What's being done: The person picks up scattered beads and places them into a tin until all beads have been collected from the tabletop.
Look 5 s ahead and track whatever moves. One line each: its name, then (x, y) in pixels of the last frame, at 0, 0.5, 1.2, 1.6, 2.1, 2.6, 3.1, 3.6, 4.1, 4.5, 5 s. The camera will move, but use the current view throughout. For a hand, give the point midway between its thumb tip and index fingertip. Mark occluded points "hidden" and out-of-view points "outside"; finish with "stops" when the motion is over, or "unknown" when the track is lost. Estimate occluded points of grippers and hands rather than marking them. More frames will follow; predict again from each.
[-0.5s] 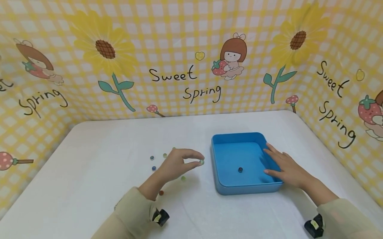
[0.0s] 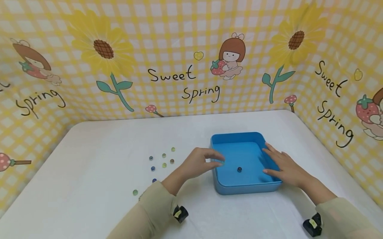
green glass marble: (222, 163) (234, 164) (237, 165) (236, 168) (235, 169) (235, 175) (235, 183) stops
left hand: (216, 161) (228, 163) (233, 164) (232, 168) (230, 170) (232, 168) (228, 164) (206, 163) (182, 164) (166, 167) (149, 172)

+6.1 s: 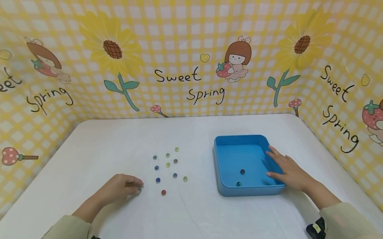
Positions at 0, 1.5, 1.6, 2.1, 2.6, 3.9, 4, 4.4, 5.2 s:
green glass marble: (139, 190) (163, 173) (170, 171) (196, 167) (217, 166) (249, 173) (248, 175) (246, 177) (239, 179)
left hand: (137, 187) (158, 172) (165, 170) (191, 166) (210, 166) (242, 173) stops

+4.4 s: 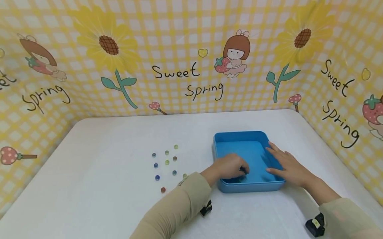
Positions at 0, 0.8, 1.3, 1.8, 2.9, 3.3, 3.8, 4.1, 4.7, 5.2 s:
green glass marble: (245, 175) (237, 176) (231, 178) (231, 178) (231, 178) hidden hidden hidden hidden hidden
dark blue glass marble: (157, 177) (157, 177) (157, 177) (157, 177) (157, 177) (157, 177) (157, 177) (157, 177) (158, 175) (168, 167)
left hand: (240, 173) (239, 171) (224, 161) (198, 161) (158, 168) (153, 172) (153, 176) (152, 177) (153, 175) (163, 168)

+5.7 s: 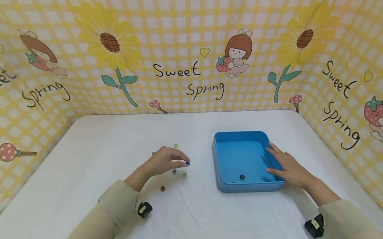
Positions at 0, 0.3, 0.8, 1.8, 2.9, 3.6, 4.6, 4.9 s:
dark blue glass marble: (188, 163) (203, 164) (222, 163) (242, 164) (240, 168) hidden (239, 173) (239, 173)
left hand: (182, 164) (197, 164) (216, 162) (236, 163) (234, 169) (237, 167) (208, 157) (198, 158)

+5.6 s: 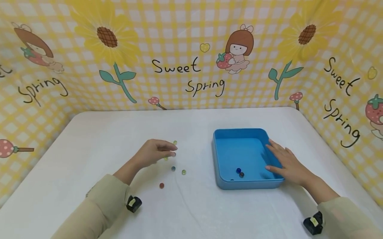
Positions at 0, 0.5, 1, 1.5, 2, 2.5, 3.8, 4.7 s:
light blue glass marble: hidden hidden hidden (153, 149) (154, 149) (156, 144) (205, 145) (231, 155)
left hand: (169, 151) (155, 148) (149, 147) (148, 149) (148, 149) (151, 144) (199, 145) (225, 154)

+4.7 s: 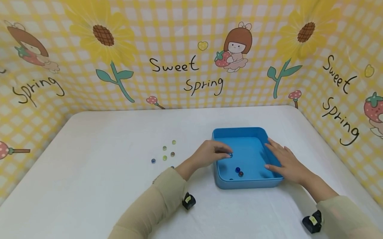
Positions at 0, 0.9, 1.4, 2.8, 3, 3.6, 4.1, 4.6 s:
light blue glass marble: (230, 155) (247, 158) (243, 161) hidden (234, 166) stops
left hand: (224, 154) (240, 157) (238, 160) (239, 161) (239, 157) (218, 151) (198, 152) (178, 150)

